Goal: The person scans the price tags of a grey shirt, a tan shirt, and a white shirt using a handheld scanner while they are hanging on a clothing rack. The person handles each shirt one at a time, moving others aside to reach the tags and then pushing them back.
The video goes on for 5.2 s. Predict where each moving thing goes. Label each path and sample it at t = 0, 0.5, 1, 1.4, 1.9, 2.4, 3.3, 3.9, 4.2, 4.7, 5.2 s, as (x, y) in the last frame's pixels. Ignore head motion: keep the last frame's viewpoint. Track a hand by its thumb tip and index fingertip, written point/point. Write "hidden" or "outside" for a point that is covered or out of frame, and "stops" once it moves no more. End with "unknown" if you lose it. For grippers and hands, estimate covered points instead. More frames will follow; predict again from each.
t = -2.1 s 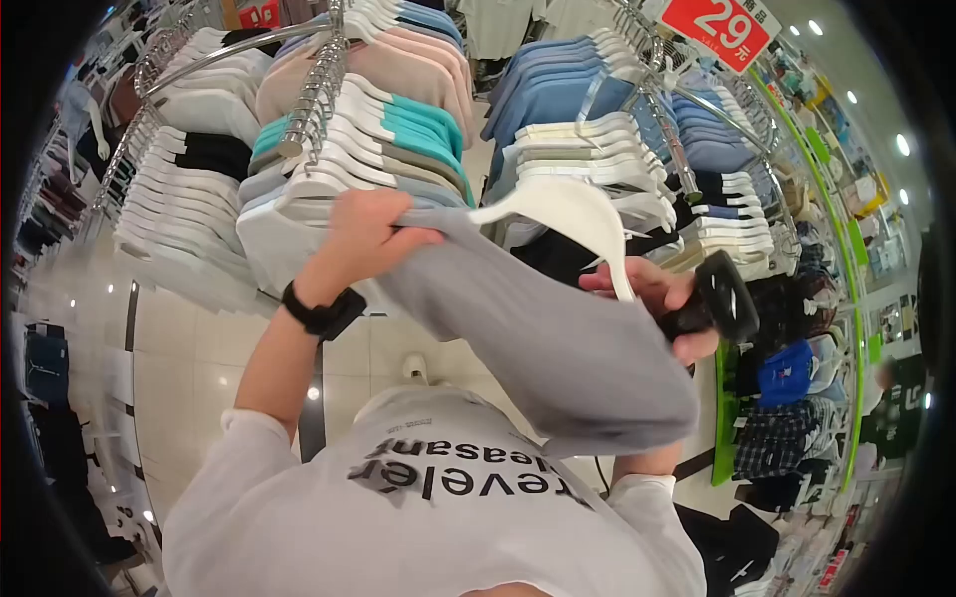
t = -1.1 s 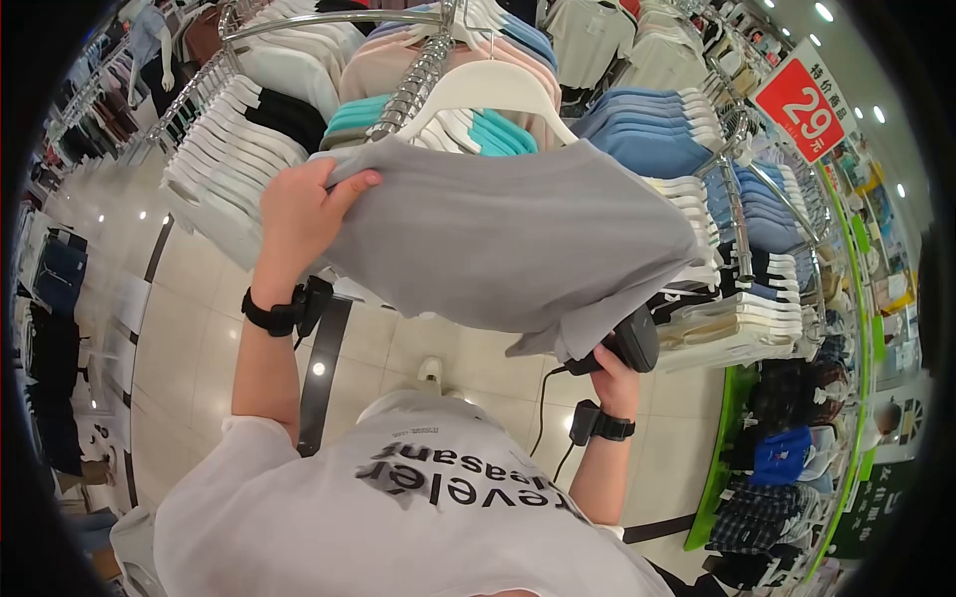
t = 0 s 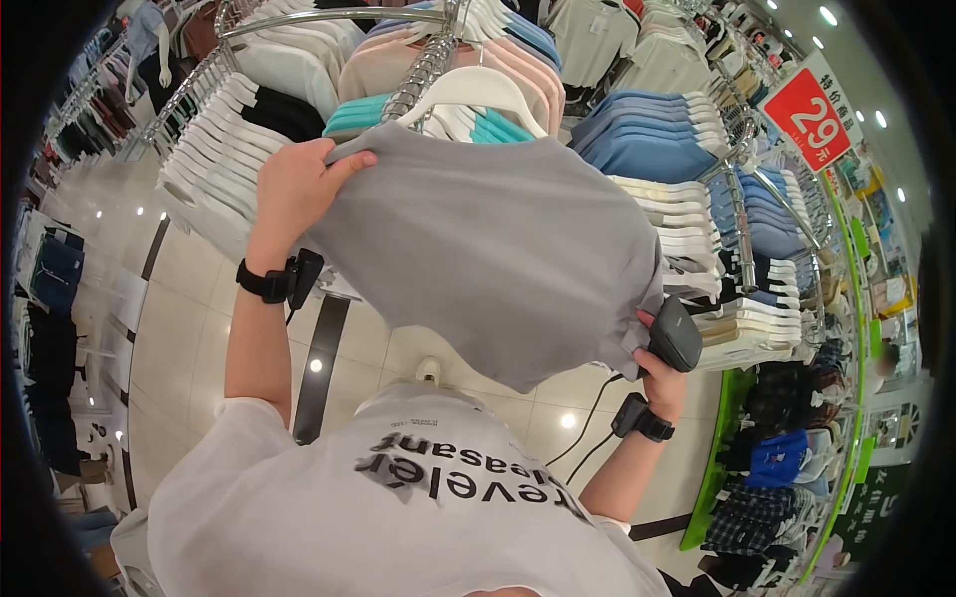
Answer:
grey T-shirt on white hanger: (478, 239) (482, 236) (498, 303) (508, 349) (562, 397) (574, 391) (533, 332) (522, 300) (497, 304) (482, 292) (470, 290)
black handheld barcode scanner: (672, 336) (676, 345) (691, 321) (638, 296) (630, 251) (614, 245) (672, 213) (659, 240) (678, 272) (678, 294) (671, 294)
left hand: (372, 157)/(319, 176) (373, 170)/(323, 182) (388, 217)/(370, 197) (450, 226)/(446, 199) (534, 269)/(554, 253) (559, 289)/(572, 257) (504, 372)/(515, 330) (440, 253)/(407, 247) (407, 239)/(374, 235) (377, 219)/(349, 223) (377, 226)/(351, 228)
right hand: (633, 358)/(650, 315) (636, 363)/(655, 325) (654, 334)/(659, 299) (599, 330)/(598, 281) (577, 295)/(573, 243) (576, 305)/(576, 273) (640, 244)/(647, 237) (624, 261)/(632, 243) (640, 296)/(640, 276) (634, 301)/(654, 271) (624, 302)/(642, 272)

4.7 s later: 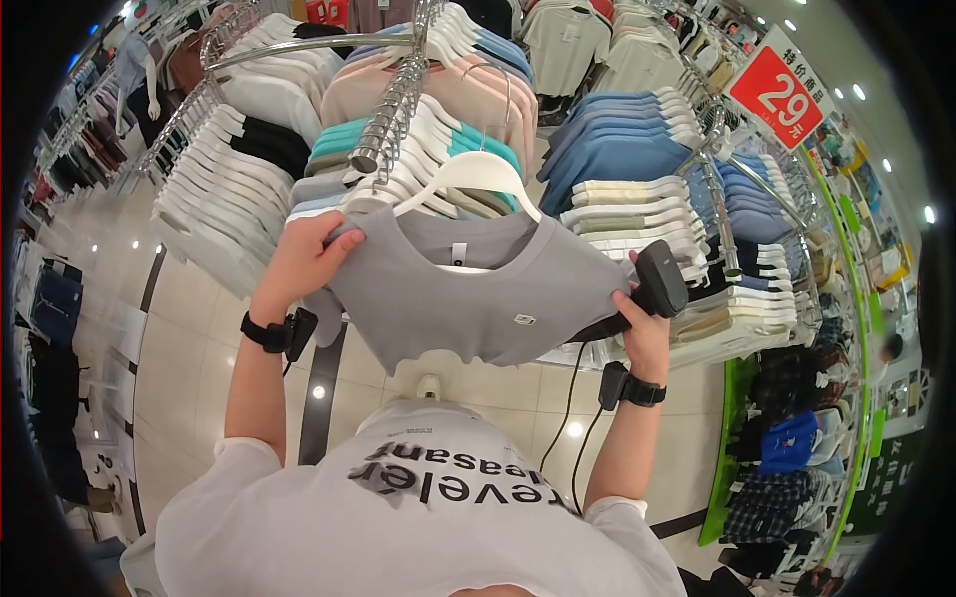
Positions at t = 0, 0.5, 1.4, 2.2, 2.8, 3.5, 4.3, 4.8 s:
grey T-shirt on white hanger: (463, 296) (452, 296) (436, 287) (423, 302) (416, 299) (410, 273) (424, 249) (429, 250)
black handheld barcode scanner: (657, 282) (651, 284) (540, 295) (516, 256) (543, 230) (500, 258) (493, 278) (518, 283)
left hand: (361, 234)/(335, 239) (360, 240)/(337, 244) (370, 256)/(343, 249) (380, 265)/(348, 261) (386, 265)/(350, 258) (356, 233)/(327, 232) (350, 210)/(319, 223) (349, 208)/(318, 221)
right hand: (614, 294)/(632, 263) (605, 296)/(621, 265) (506, 324)/(508, 280) (489, 309)/(483, 270) (512, 294)/(482, 228) (490, 304)/(478, 276) (470, 321)/(457, 274) (492, 328)/(483, 278)

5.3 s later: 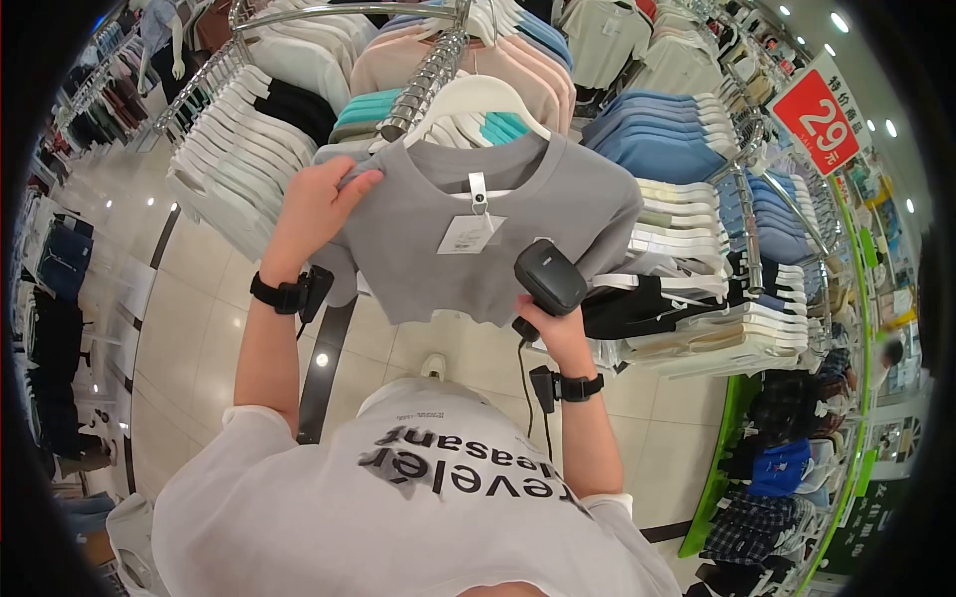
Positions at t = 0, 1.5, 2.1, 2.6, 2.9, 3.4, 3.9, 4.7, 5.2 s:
grey T-shirt on white hanger: (471, 239) (470, 231) (459, 260) (457, 264) (449, 267) (451, 278) (451, 305) (461, 304) (457, 290)
black handheld barcode scanner: (548, 279) (561, 288) (505, 308) (473, 314) (487, 311) (507, 308) (599, 271) (569, 297) (631, 301)
left hand: (378, 177)/(343, 190) (382, 167)/(346, 178) (396, 213)/(372, 208) (402, 226)/(371, 218) (402, 228)/(370, 219) (406, 238)/(372, 229) (409, 264)/(380, 249) (402, 264)/(366, 255) (365, 251)/(336, 252)
right hand: (517, 307)/(524, 287) (531, 303)/(539, 294) (499, 328)/(498, 294) (479, 337)/(473, 306) (482, 327)/(485, 294) (487, 341)/(488, 299) (552, 304)/(559, 258) (539, 327)/(543, 295) (598, 317)/(606, 287)

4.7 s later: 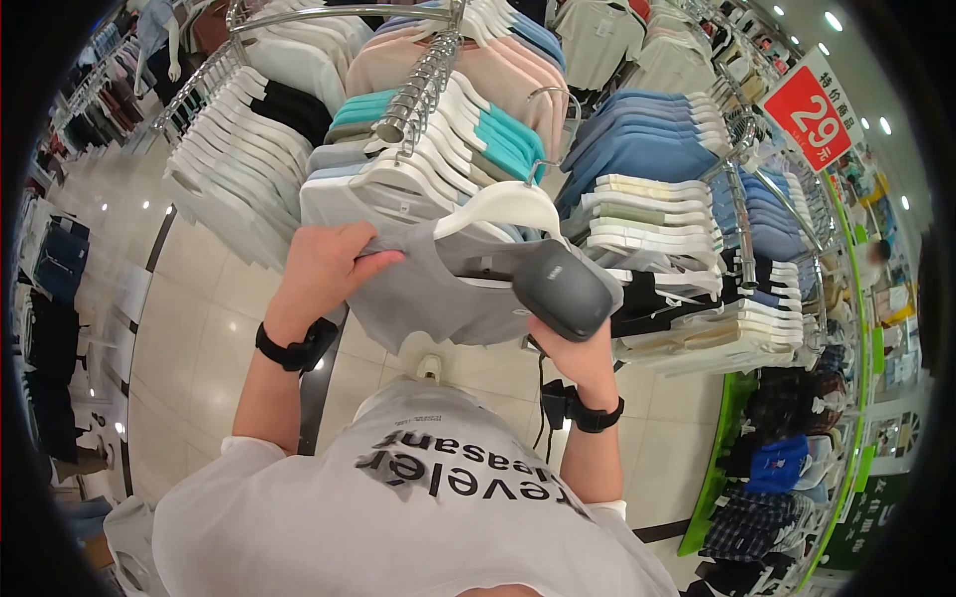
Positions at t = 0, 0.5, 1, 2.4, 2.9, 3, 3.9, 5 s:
grey T-shirt on white hanger: (456, 298) (455, 287) (442, 276) (427, 297) (420, 287) (420, 287) (409, 265) (410, 270)
black handheld barcode scanner: (563, 291) (625, 296) (611, 300) (571, 269) (545, 273) (540, 272) (532, 266) (494, 297)
left hand: (397, 260)/(362, 251) (361, 248)/(332, 249) (340, 235)/(308, 246) (338, 262)/(320, 256) (326, 251)/(316, 241) (325, 251)/(315, 241) (331, 220)/(324, 206) (357, 285)/(350, 274)
right hand: (534, 321)/(537, 289) (592, 313)/(599, 282) (580, 328)/(582, 294) (539, 283)/(552, 263) (513, 289)/(523, 270) (510, 289)/(520, 272) (507, 281)/(516, 266) (475, 318)/(490, 286)

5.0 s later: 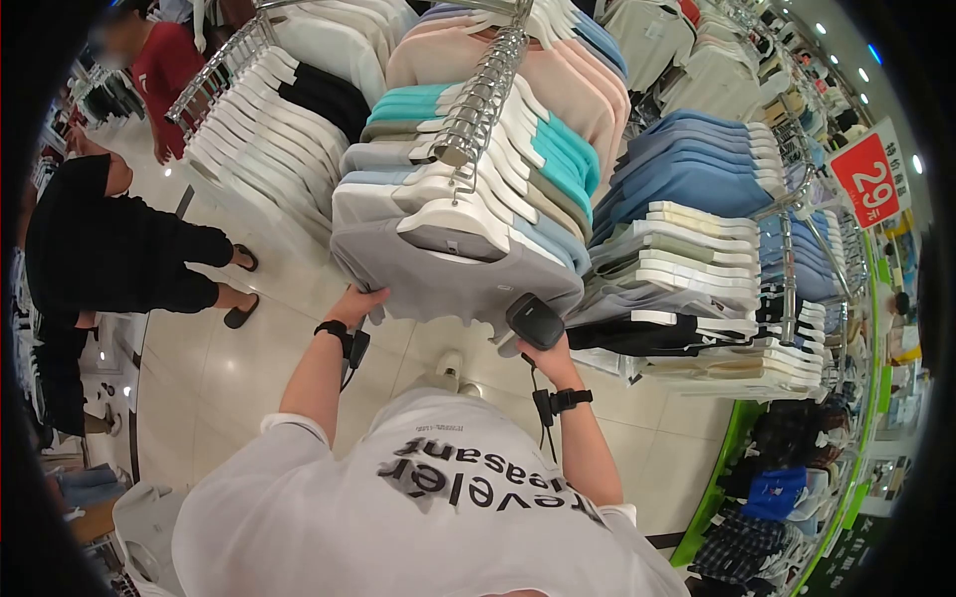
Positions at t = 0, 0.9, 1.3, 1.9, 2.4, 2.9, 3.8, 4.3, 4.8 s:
grey T-shirt on white hanger: (445, 276) (438, 303) (443, 279) (450, 265) (470, 279) (470, 279) (470, 279) (475, 288) (476, 293)
black handheld barcode scanner: (535, 322) (550, 324) (550, 347) (581, 381) (590, 405) (607, 422) (635, 305) (597, 247) (577, 264)
left hand: (390, 293)/(382, 279) (360, 290)/(355, 286) (345, 299)/(339, 297) (375, 269)/(357, 253) (495, 195)/(433, 158) (483, 204)/(442, 161) (482, 205)/(455, 161) (474, 210)/(445, 166) (481, 203)/(446, 162)
right hand: (514, 342)/(532, 310) (536, 347)/(541, 327) (540, 368)/(544, 352) (566, 398)/(567, 385) (573, 421)/(575, 406) (585, 433)/(590, 416) (610, 312)/(620, 298) (579, 259)/(587, 248) (566, 282)/(572, 272)

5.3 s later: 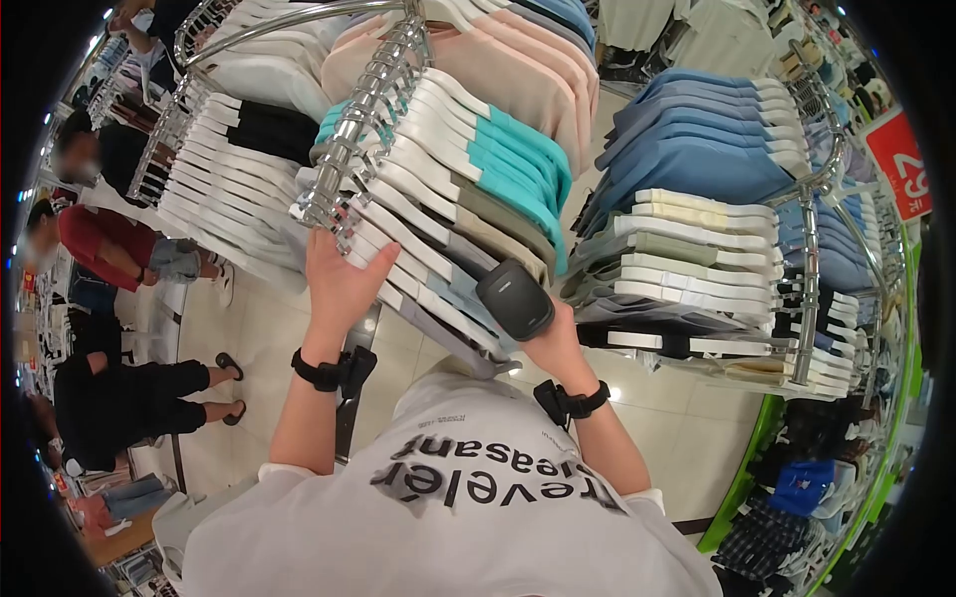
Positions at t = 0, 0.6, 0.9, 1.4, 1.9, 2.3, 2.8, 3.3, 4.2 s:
black handheld barcode scanner: (515, 300) (539, 238) (540, 233) (524, 266) (502, 290) (510, 297) (505, 271) (524, 232) (517, 244)
tan shirt on white hanger: (485, 239) (482, 209) (482, 209) (479, 226) (474, 241) (474, 241) (469, 232) (476, 210) (474, 211)
left hand: (388, 250)/(347, 209) (384, 255)/(346, 210) (384, 257)/(346, 214) (389, 252)/(346, 208) (397, 239)/(346, 201) (387, 226)/(350, 206) stops
right hand: (505, 322)/(509, 300) (540, 266)/(543, 240) (543, 257)/(550, 243) (522, 293)/(528, 274) (501, 314)/(505, 295) (512, 320)/(515, 298) (511, 288)/(519, 269) (534, 255)/(542, 235) (521, 263)/(527, 237)

